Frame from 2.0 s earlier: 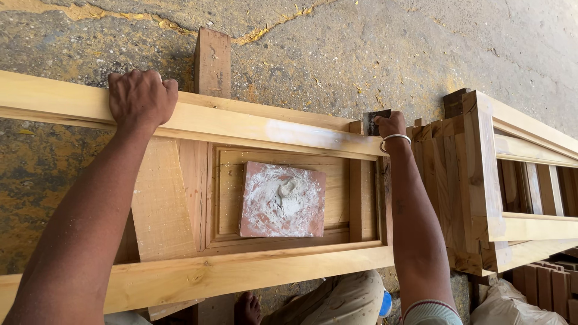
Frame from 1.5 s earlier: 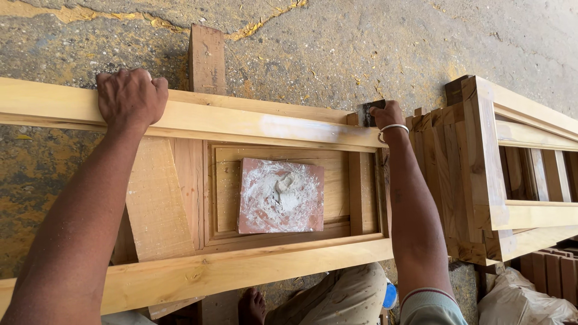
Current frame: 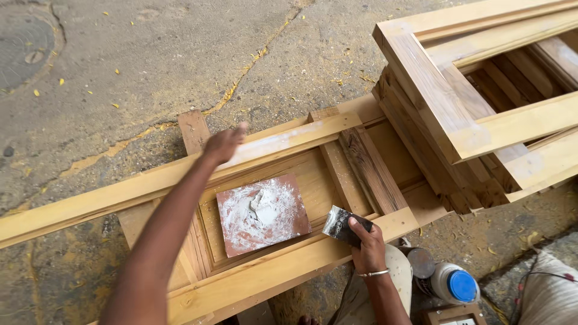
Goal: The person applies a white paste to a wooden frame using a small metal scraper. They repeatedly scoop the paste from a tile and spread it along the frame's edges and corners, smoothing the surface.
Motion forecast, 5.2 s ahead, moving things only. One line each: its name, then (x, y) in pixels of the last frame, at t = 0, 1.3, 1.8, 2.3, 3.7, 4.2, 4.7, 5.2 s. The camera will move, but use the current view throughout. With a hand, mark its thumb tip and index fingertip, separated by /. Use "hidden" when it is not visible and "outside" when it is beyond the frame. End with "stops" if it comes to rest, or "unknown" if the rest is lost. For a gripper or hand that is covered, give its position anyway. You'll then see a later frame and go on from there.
small metal scraper: (345, 226) (390, 210) (399, 197) (380, 206) (399, 218) (397, 199) (373, 209) (391, 206)
left hand: (240, 125)/(239, 141) (291, 235)/(271, 231) (287, 232)/(272, 229) (295, 231)/(279, 229) (292, 231)/(276, 236) (292, 232)/(278, 238) (293, 231)/(280, 235) (293, 232)/(281, 235)
right hand: (353, 219)/(347, 218) (395, 215)/(388, 210) (405, 203)/(406, 211) (381, 203)/(392, 210) (408, 217)/(394, 217) (399, 195)/(410, 190) (375, 207)/(380, 207) (395, 205)/(386, 196)

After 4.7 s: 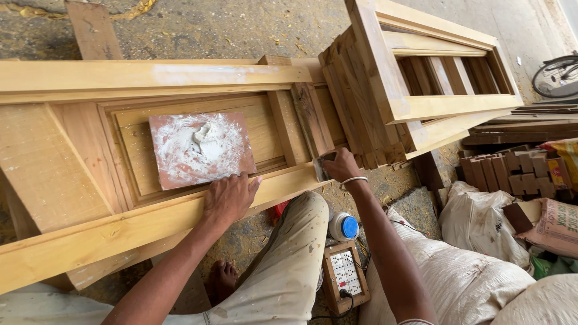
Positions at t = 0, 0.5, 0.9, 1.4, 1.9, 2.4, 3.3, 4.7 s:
small metal scraper: (324, 166) (341, 160) (350, 184) (344, 159) (332, 166) (372, 152) (295, 70) (298, 67)
left hand: (257, 179)/(240, 187) (257, 180)/(241, 187) (257, 180)/(241, 182) (257, 180)/(242, 184) (258, 180)/(245, 186) (260, 179)/(244, 180) (258, 172)/(240, 176) (261, 168)/(245, 183)
right hand: (327, 163)/(330, 164) (344, 159)/(338, 152) (352, 178)/(340, 186) (343, 157)/(352, 161) (334, 164)/(336, 169) (373, 147)/(372, 146) (295, 72)/(291, 72) (303, 65)/(294, 64)

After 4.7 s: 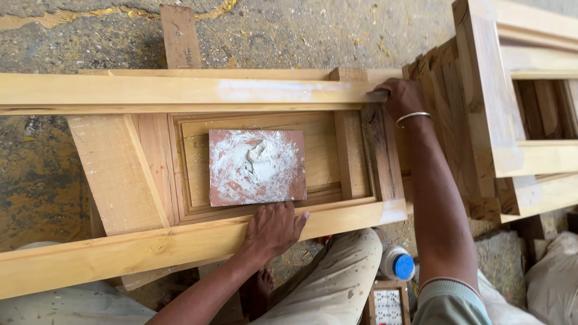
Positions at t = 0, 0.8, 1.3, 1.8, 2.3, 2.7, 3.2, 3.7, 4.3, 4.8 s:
small metal scraper: (378, 94) (384, 103) (388, 89) (366, 86) (404, 91) (408, 109) (423, 225) (326, 285) (280, 285) (199, 276)
left hand: (306, 210)/(287, 217) (305, 209)/(285, 203) (306, 208)/(286, 207) (304, 208)/(283, 213) (308, 210)/(287, 202) (305, 210)/(284, 215) (313, 214)/(291, 214) (310, 229)/(300, 224) outside/(58, 324) (28, 275)/(18, 269)
right hand: (385, 93)/(375, 90) (392, 102)/(382, 98) (393, 77)/(397, 77) (378, 74)/(379, 76) (403, 98)/(406, 84) (407, 113)/(408, 103) (431, 231)/(427, 219) (339, 288)/(333, 280) (289, 289)/(285, 275) (197, 286)/(197, 278)

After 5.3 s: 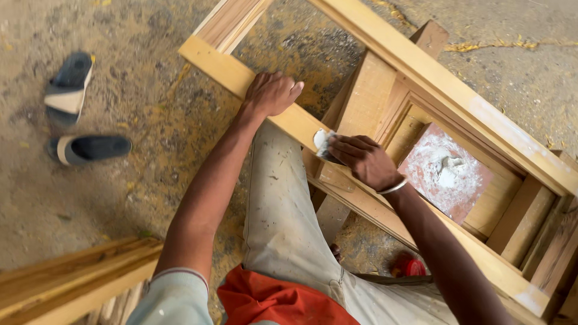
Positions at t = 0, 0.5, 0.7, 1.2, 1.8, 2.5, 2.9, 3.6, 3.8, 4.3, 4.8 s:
small metal scraper: (330, 147) (308, 138) (307, 143) (336, 163) (393, 183) (361, 160) (439, 193) (438, 183) (438, 181) (438, 175) (416, 164)
left hand: (300, 82)/(282, 95) (299, 83)/(280, 100) (293, 84)/(276, 100) (291, 80)/(272, 96) (292, 75)/(272, 92) (292, 81)/(267, 96) (297, 79)/(270, 95) (298, 79)/(271, 94) (297, 77)/(273, 93) (300, 79)/(276, 94) (301, 76)/(280, 90)
right hand: (342, 156)/(327, 145) (313, 130)/(297, 128) (319, 135)/(300, 142) (350, 151)/(332, 163) (402, 189)/(388, 182) (365, 167)/(361, 164) (439, 191)/(433, 190) (338, 144)/(337, 151) (291, 124)/(297, 126) (441, 169)/(442, 170) (425, 163)/(423, 173)

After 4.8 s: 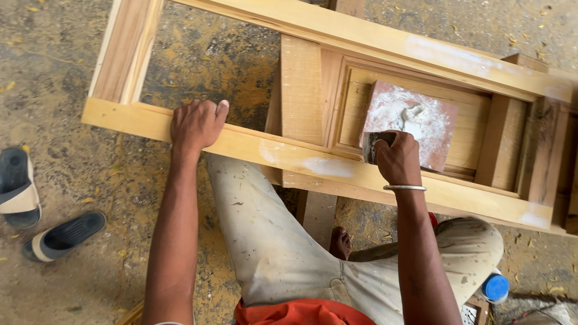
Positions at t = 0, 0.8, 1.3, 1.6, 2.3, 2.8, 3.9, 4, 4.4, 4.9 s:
small metal scraper: (376, 147) (407, 161) (272, 158) (298, 156) (286, 175) (354, 194) (277, 179) (295, 183) (364, 202) (426, 225)
left hand: (225, 100)/(212, 120) (223, 100)/(210, 124) (222, 100)/(211, 119) (219, 103)/(210, 121) (218, 108)/(211, 128) (220, 107)/(212, 127) (215, 110)/(208, 132) (216, 109)/(208, 132) (212, 105)/(201, 127) (254, 137)/(252, 139)
right hand: (383, 143)/(385, 154) (415, 155)/(411, 149) (290, 156)/(267, 157) (318, 162)/(297, 168) (300, 168)/(281, 177) (370, 194)/(349, 194) (296, 168)/(274, 181) (318, 177)/(291, 186) (385, 201)/(358, 199) (423, 230)/(420, 213)

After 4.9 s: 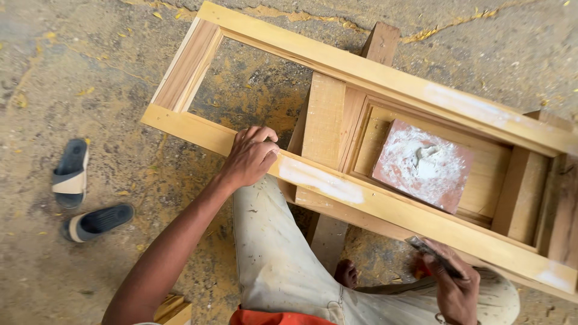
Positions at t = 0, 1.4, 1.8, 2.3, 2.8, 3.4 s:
small metal scraper: (430, 254) (411, 251) (381, 227) (366, 209) (234, 182) (156, 98)
left hand: (273, 152)/(272, 154) (342, 169)/(354, 161) (161, 129)/(157, 99) (159, 121)/(161, 107) (240, 208)/(244, 181) (140, 109)/(157, 94)
right hand: (426, 259)/(424, 241) (413, 256)/(411, 243) (382, 193)/(379, 182) (374, 197)/(369, 182) (244, 180)/(242, 181) (397, 181)/(399, 181)

